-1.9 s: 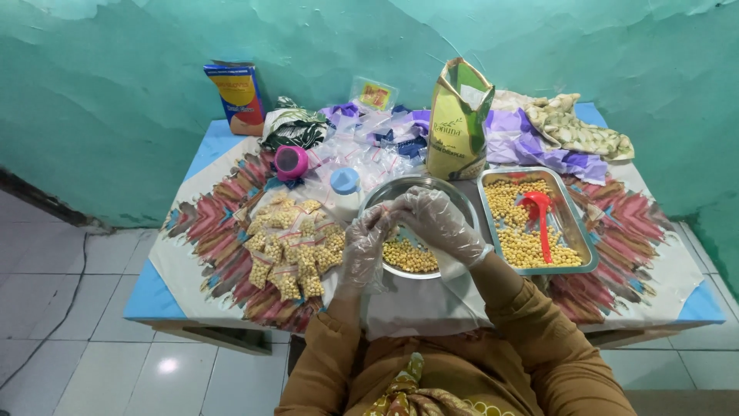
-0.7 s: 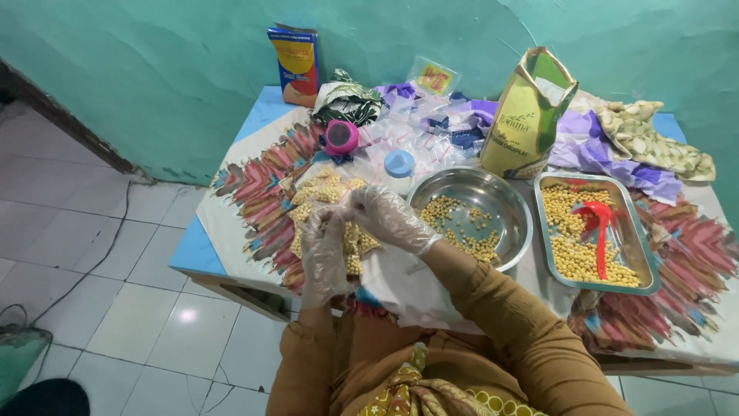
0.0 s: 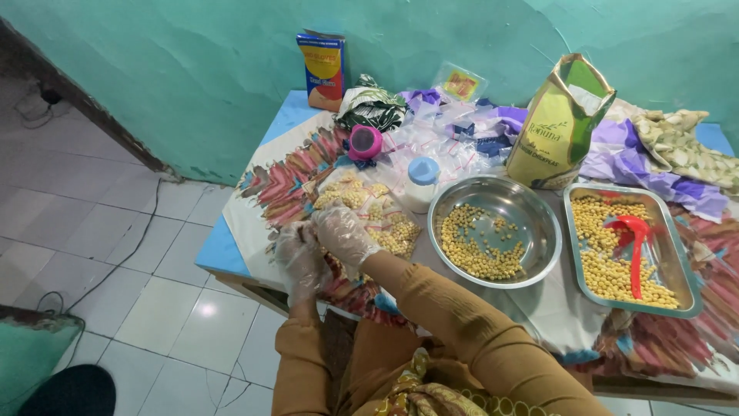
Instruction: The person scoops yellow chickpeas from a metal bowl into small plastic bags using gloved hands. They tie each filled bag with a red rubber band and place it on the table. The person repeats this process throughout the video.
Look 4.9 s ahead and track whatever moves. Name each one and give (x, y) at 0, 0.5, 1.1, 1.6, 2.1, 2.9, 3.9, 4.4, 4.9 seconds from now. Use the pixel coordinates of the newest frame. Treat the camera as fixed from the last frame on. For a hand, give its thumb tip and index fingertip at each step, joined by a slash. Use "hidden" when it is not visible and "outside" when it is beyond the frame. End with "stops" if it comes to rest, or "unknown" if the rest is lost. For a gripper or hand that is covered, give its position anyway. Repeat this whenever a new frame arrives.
small clear plastic bag for chickpeas: hidden hidden hidden hidden (487, 135) (499, 158) (509, 194) (507, 198) (503, 204)
left hand: (306, 220)/(310, 229) (328, 196)/(327, 199) (498, 174)/(492, 159) (508, 129)/(494, 124) (493, 121)/(479, 118) (490, 163)/(481, 157) (519, 192)/(504, 178) (512, 211)/(501, 188) (514, 214)/(506, 184)
right hand: (313, 223)/(313, 221) (327, 204)/(341, 194) (481, 173)/(479, 164) (494, 135)/(488, 146) (497, 142)/(491, 143) (519, 156)/(513, 138) (513, 195)/(520, 180) (511, 201)/(513, 189) (502, 209)/(503, 204)

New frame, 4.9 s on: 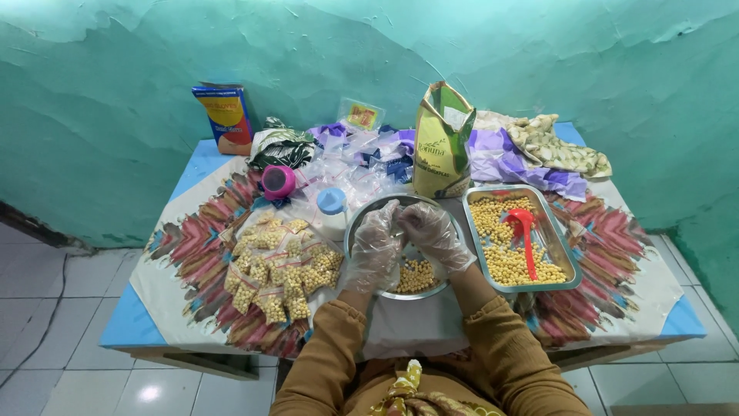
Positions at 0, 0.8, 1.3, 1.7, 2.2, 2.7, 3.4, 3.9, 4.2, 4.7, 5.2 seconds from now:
small clear plastic bag for chickpeas: (397, 221) (402, 216) (400, 218) (383, 219) (369, 228) (377, 229) (388, 232) stops
left hand: (410, 229)/(398, 202) (402, 230)/(393, 221) (414, 226)/(402, 208) (400, 220)/(385, 209) (395, 227)/(377, 211) (399, 234)/(384, 214) (410, 238)/(407, 216) (415, 239)/(406, 226) (419, 239)/(406, 223) (412, 239)/(409, 213) (414, 240)/(406, 229)
right hand: (397, 226)/(396, 222) (405, 215)/(403, 203) (403, 220)/(400, 203) (408, 217)/(407, 209) (383, 286)/(392, 267) (405, 241)/(402, 236) (400, 226)/(389, 219) (403, 222)/(391, 213) (407, 218)/(388, 209) (388, 229)/(389, 217) (397, 224)/(397, 213)

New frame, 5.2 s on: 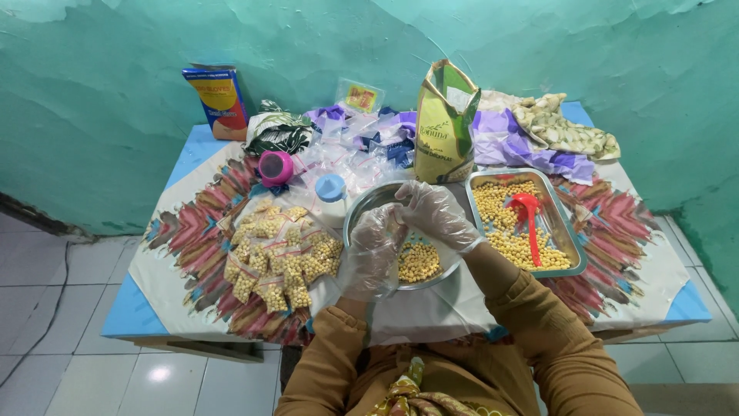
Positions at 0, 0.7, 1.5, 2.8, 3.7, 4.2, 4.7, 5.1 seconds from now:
small clear plastic bag for chickpeas: (393, 220) (376, 220) (379, 220) (377, 219) (374, 218) (389, 223) (390, 224) (372, 218)
left hand: (415, 227)/(407, 216) (401, 215)/(386, 203) (405, 220)/(388, 205) (400, 217)/(387, 206) (401, 216)/(382, 200) (421, 230)/(408, 214) (418, 231)/(404, 215) (395, 213)/(381, 202)
right hand: (398, 211)/(397, 199) (407, 234)/(409, 219) (412, 241)/(403, 241) (408, 219)/(400, 208) (410, 236)/(404, 233) (402, 218)/(391, 211) (404, 207)/(390, 197) (405, 227)/(397, 212)

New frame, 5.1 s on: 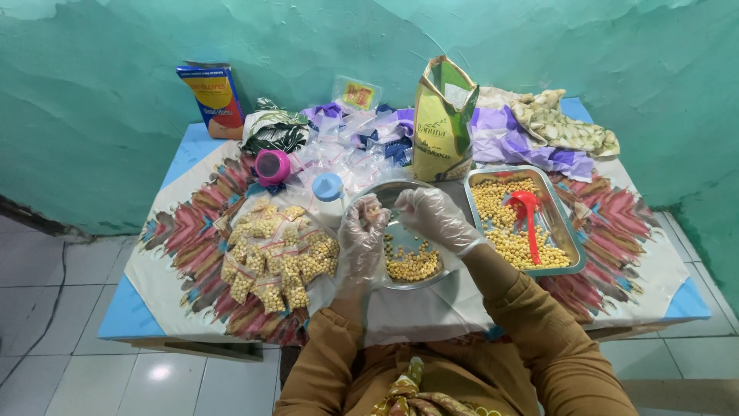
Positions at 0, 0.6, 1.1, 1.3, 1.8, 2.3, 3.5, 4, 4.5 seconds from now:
small clear plastic bag for chickpeas: (371, 214) (369, 215) (383, 219) (388, 220) (378, 213) (376, 214) (393, 218) (385, 216) (390, 220)
left hand: (393, 209)/(379, 198) (393, 207)/(375, 200) (412, 217)/(393, 207) (419, 224)/(403, 211) (396, 209)/(387, 200) (400, 207)/(383, 196) (413, 223)/(399, 215) (407, 219)/(391, 208) (407, 226)/(405, 208)
right hand: (403, 222)/(395, 208) (390, 264)/(395, 260) (404, 211)/(397, 204) (401, 214)/(390, 205) (415, 207)/(404, 200) (411, 264)/(408, 261) (396, 207)/(394, 197) (394, 219)/(396, 205) (399, 222)/(400, 214)

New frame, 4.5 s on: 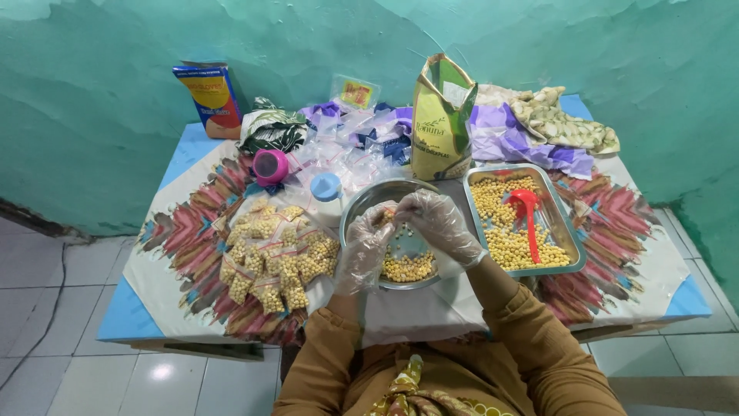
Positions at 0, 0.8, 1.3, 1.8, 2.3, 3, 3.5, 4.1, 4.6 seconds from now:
small clear plastic bag for chickpeas: (388, 220) (392, 224) stops
left hand: (405, 225)/(402, 207) (397, 220)/(390, 215) (399, 221)/(394, 216) (400, 222)/(393, 220) (399, 221)/(395, 218) (395, 218)/(396, 220) (395, 217)/(397, 215) (397, 215)/(398, 215) (392, 227)/(389, 219)

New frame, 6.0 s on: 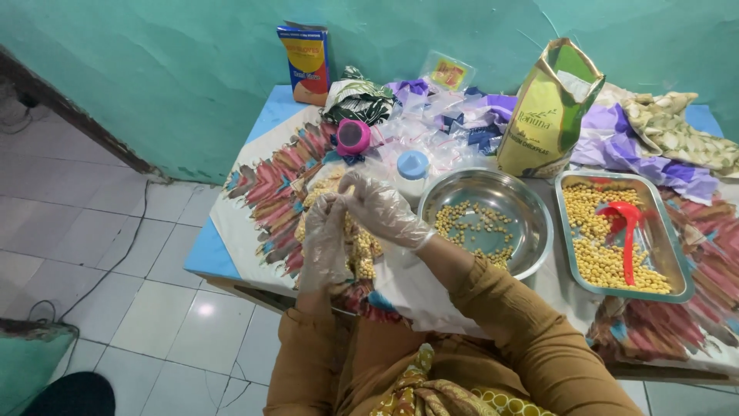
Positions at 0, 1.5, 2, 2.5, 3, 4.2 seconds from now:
small empty clear plastic bag: hidden hidden hidden (480, 146) (484, 143) (488, 159)
left hand: (341, 197)/(347, 204) (339, 196)/(340, 179) (490, 153)/(483, 160) (498, 140)/(490, 139) (505, 147)/(494, 137) (480, 167)/(471, 149)
right hand: (351, 203)/(342, 190) (347, 180)/(340, 181) (477, 153)/(472, 151) (461, 154)/(470, 151) (489, 142)/(486, 120) (514, 168)/(517, 144)

